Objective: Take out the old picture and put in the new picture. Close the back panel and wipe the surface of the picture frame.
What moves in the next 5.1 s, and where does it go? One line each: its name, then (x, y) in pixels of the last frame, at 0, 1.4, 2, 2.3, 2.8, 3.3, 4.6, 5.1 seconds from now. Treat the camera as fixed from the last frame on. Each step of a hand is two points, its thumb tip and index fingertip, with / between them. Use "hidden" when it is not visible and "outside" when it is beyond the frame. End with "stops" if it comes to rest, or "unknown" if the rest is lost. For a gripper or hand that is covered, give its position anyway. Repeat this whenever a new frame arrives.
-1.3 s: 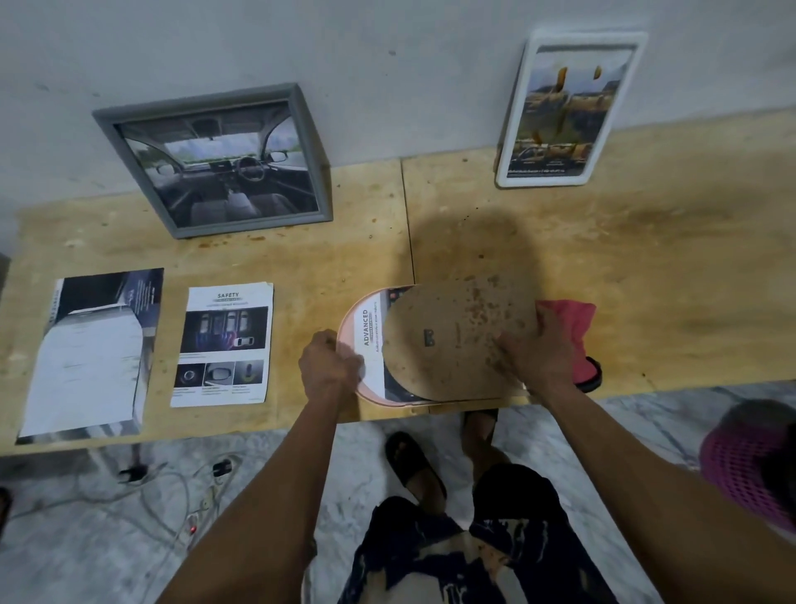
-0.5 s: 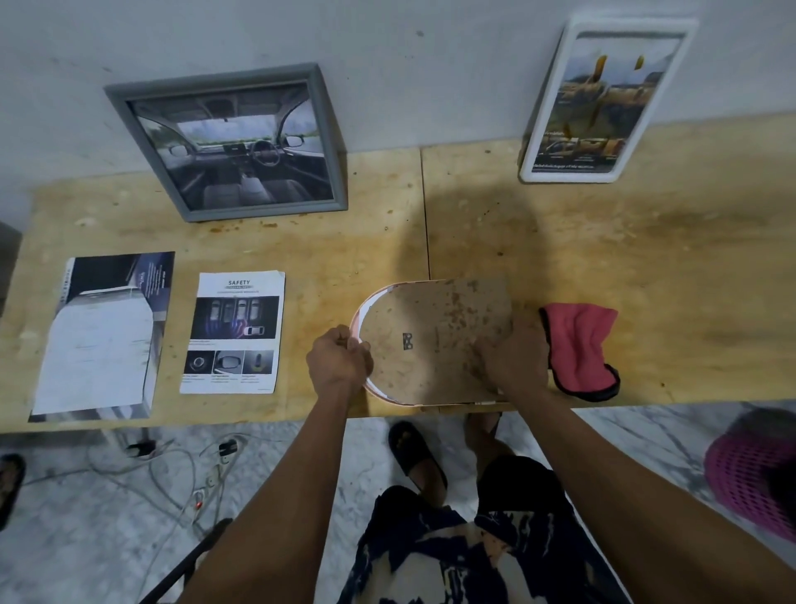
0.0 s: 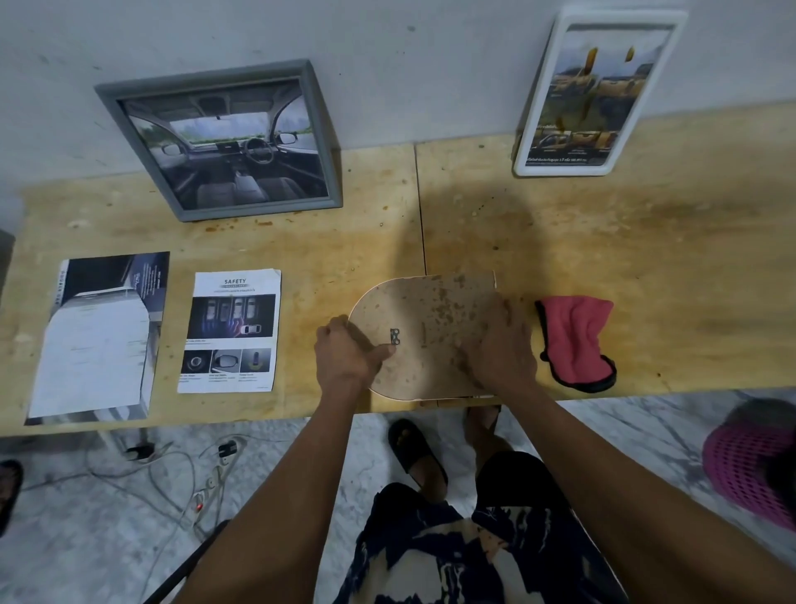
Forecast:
pink arched picture frame: (425, 338) (427, 338) (428, 337) (428, 338) (429, 338) (429, 339) (424, 328) (440, 266)
left hand: (397, 348)/(354, 331) (411, 354)/(354, 321) (415, 350)/(353, 319) (416, 348)/(351, 318) (416, 344)/(351, 318) (410, 350)/(351, 322) (368, 308)/(345, 322) (355, 301)/(342, 295)
right hand: (466, 339)/(494, 294) (443, 371)/(458, 293) (442, 372)/(456, 282) (441, 370)/(456, 283) (444, 368)/(462, 284) (451, 372)/(468, 315) (471, 382)/(455, 362) (518, 288)/(519, 261)

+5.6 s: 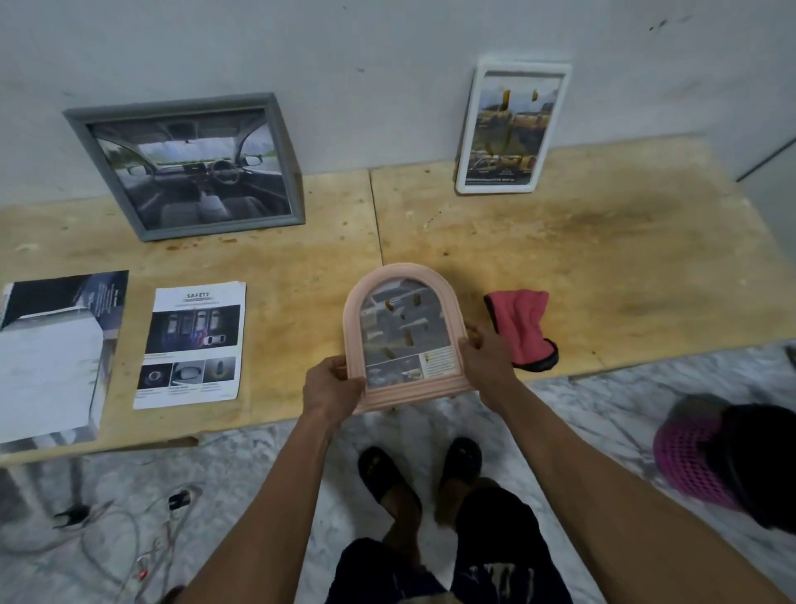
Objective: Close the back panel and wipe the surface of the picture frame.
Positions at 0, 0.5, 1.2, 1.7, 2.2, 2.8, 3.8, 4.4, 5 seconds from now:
pink cloth with black trim: (521, 328) (521, 328) (503, 300) (428, 291) (417, 285) (377, 298) (410, 373) (410, 292) (411, 363)
left hand: (361, 384)/(351, 365) (375, 379)/(358, 361) (364, 332)/(352, 323) (363, 332)/(353, 309) stops
right hand: (465, 341)/(460, 324) (477, 339)/(475, 345) (508, 304)/(508, 293) (438, 295)/(435, 295) (421, 293)/(423, 286) (385, 298)/(383, 293) (418, 363)/(411, 367) (416, 282)/(417, 284) (418, 361)/(419, 360)

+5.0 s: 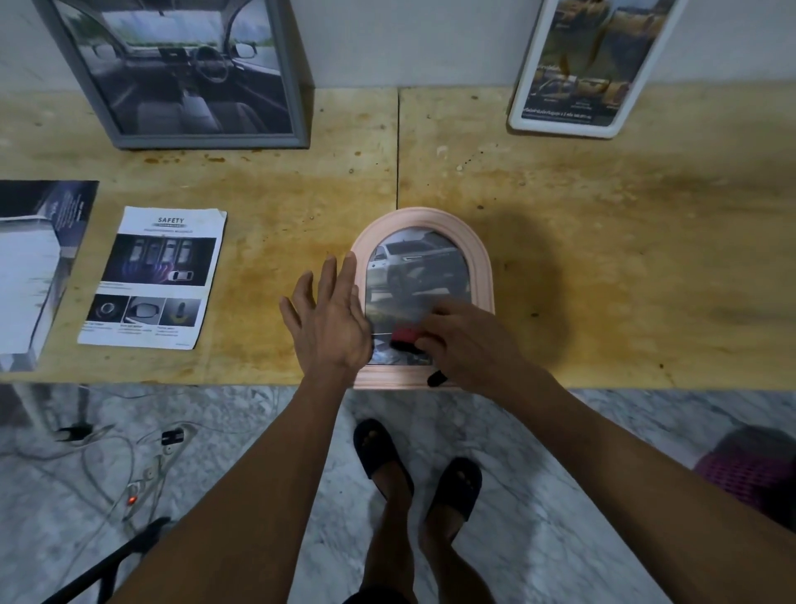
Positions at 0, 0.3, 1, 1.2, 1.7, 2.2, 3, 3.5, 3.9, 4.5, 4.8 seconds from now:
pink cloth with black trim: (410, 340) (430, 352) (430, 290) (430, 328) (376, 354) (425, 251) (384, 355) (448, 351) (569, 255) (594, 277) (594, 277)
left hand: (350, 289)/(346, 257) (350, 289)/(345, 257) (349, 289)/(346, 257) (350, 290)/(346, 257) (349, 289)/(349, 258) (349, 288)/(349, 256) (348, 289)/(350, 257) (348, 290)/(349, 259) (350, 289)/(350, 260) (352, 284)/(348, 257) (348, 288)/(338, 284)
right hand: (419, 340)/(421, 338) (435, 338)/(437, 329) (441, 283)/(439, 282) (447, 327)/(445, 332) (384, 343)/(382, 343) (407, 301)/(424, 251) (409, 354)/(379, 342) (446, 337)/(452, 338) (588, 270)/(585, 250) (521, 283)/(516, 271) (491, 301)/(488, 297)

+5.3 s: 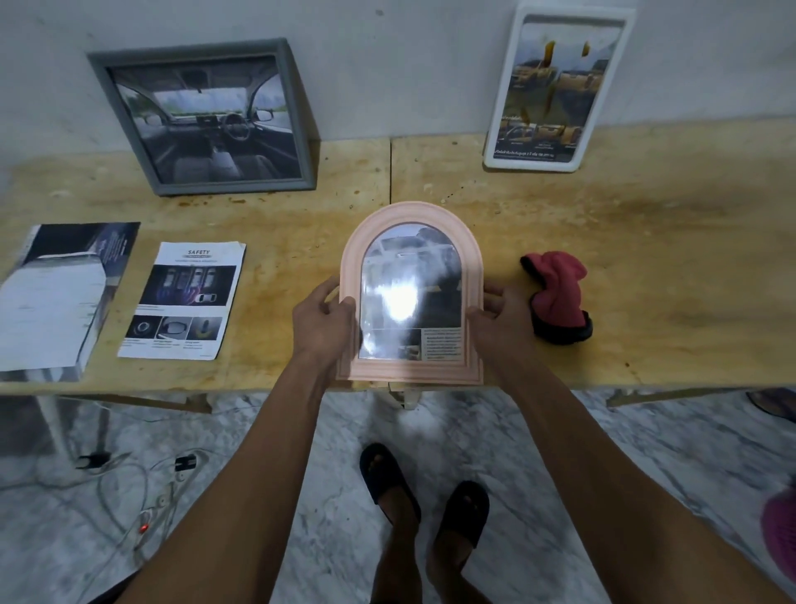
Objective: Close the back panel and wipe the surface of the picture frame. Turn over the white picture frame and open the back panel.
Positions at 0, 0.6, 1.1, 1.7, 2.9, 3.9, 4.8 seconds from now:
pink arched picture frame: (410, 294) (392, 212) (392, 123) (387, 93) (390, 102) stops
white rectangular picture frame: (556, 90) (556, 90) (556, 90) (556, 90) (556, 90) (534, 110) (380, 226)
left hand: (347, 301)/(342, 278) (315, 226)/(299, 205) (337, 136)/(312, 111) (346, 106)/(325, 90) (455, 138)/(454, 134) (482, 88)/(492, 102) (281, 162)/(309, 211)
right hand: (473, 309)/(478, 289) (471, 217)/(482, 185) (454, 133)/(475, 109) (441, 94)/(449, 91) (584, 117)/(587, 104) (607, 83)/(591, 88) (420, 251)/(411, 226)

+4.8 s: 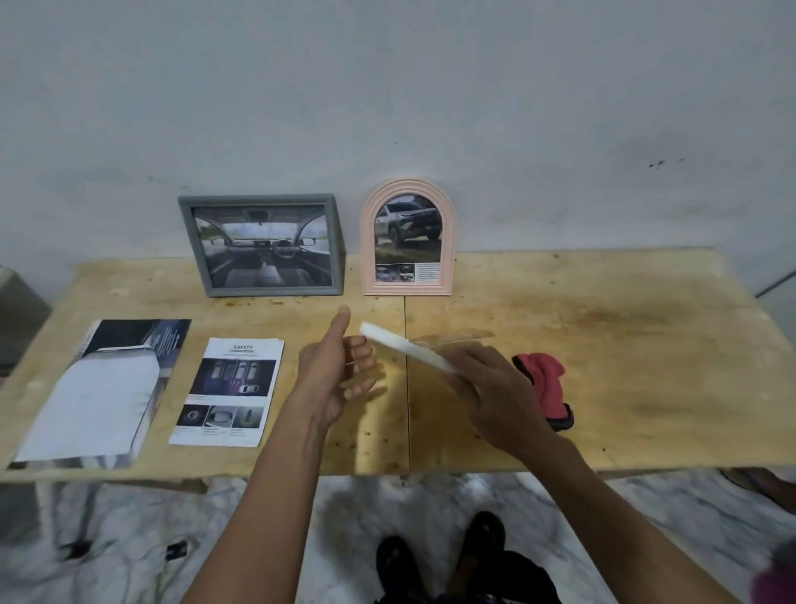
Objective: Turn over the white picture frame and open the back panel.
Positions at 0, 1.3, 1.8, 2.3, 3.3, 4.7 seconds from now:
white rectangular picture frame: (417, 350) (412, 403) stops
left hand: (351, 309)/(366, 339) (363, 416)/(357, 413) (370, 400)/(357, 397) (375, 374)/(362, 366) (369, 359)/(364, 381) (382, 389)/(354, 405)
right hand: (450, 374)/(441, 352) (463, 411)/(461, 404) (457, 409)/(468, 387) (424, 404)/(448, 369) (423, 406)/(447, 372) (410, 413)/(445, 369)

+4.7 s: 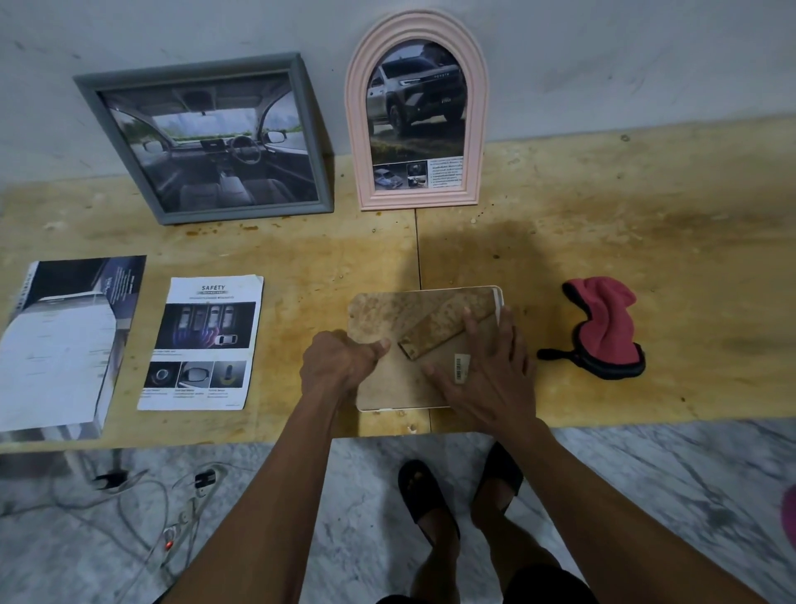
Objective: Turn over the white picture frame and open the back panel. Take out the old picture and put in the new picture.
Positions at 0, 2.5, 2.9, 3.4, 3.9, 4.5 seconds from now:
rectangular brown backing board with stand: (424, 349) (593, 210) (586, 218) stops
left hand: (390, 336)/(357, 354) (558, 212)/(533, 217) (544, 236)/(522, 220) (452, 276)/(428, 262) (385, 331)/(367, 311) (386, 315)/(363, 305)
right hand: (429, 365)/(474, 306) (652, 217)/(660, 215) (642, 231)/(648, 220) (547, 268)/(542, 247) (466, 347)/(484, 314) (453, 348)/(479, 314)

